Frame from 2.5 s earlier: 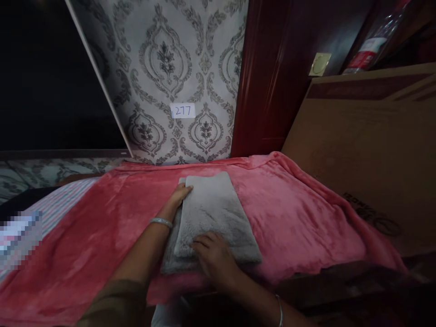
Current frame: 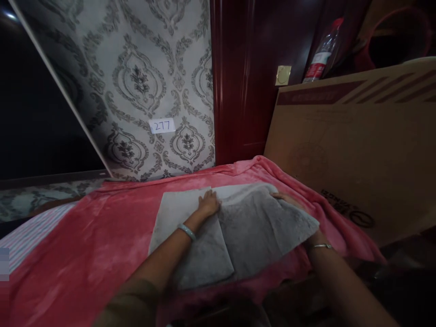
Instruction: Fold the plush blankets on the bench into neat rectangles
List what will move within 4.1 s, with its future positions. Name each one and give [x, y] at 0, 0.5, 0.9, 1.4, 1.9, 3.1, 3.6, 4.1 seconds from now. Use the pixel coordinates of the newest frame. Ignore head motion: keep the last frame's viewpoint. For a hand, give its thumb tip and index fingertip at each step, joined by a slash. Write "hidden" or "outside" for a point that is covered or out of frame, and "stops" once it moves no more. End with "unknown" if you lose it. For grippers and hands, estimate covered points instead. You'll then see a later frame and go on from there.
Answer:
left hand: [220, 204]/[218, 195] [228, 203]/[223, 192] [230, 206]/[228, 195] [229, 205]/[228, 195] [233, 208]/[232, 196] [276, 269]/[274, 249] [276, 263]/[273, 260] [265, 232]/[270, 230]

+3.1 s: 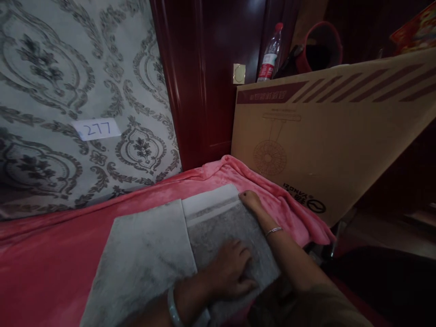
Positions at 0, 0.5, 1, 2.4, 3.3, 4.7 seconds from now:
gray plush blanket: [191, 254] [190, 256] [192, 255] [192, 255] [203, 242] [168, 270]
left hand: [256, 290]/[252, 265] [256, 281]/[252, 277] [241, 247]/[245, 242] [223, 196]/[225, 196] [229, 186]/[229, 185] [144, 207]/[158, 208]
right hand: [239, 194]/[240, 198] [237, 193]/[239, 197] [239, 194]/[241, 197] [283, 242]/[289, 250] [287, 235]/[290, 242] [155, 309]/[135, 293]

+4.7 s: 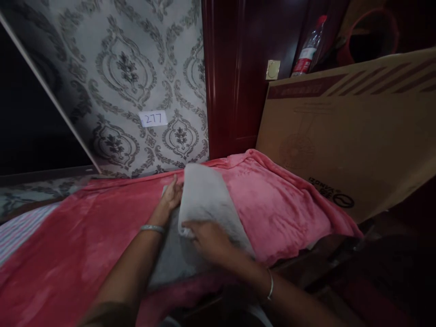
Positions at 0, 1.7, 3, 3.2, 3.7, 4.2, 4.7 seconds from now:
gray plush blanket: [202, 221] [193, 227] stops
right hand: [195, 239]/[182, 227] [223, 263]/[206, 245] [199, 241]/[189, 225] [187, 242]/[176, 231] [175, 210]/[169, 201] [176, 196]/[173, 188] [206, 228]/[196, 215]

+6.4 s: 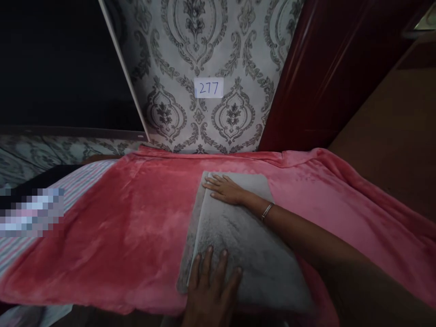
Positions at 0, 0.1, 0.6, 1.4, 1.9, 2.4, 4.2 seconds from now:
left hand: [237, 293]/[240, 269] [234, 289]/[239, 270] [235, 292]/[238, 267] [202, 293]/[212, 277] [171, 256]/[188, 238] [188, 237]/[208, 229] unknown
right hand: [209, 195]/[202, 185] [208, 189]/[203, 179] [214, 177]/[212, 165] [216, 211]/[208, 197] [298, 238]/[297, 212] [289, 259]/[285, 234] unknown

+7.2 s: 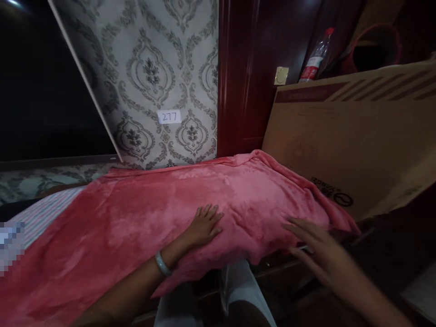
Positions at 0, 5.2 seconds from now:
pink plush blanket: [187, 213] [195, 219]

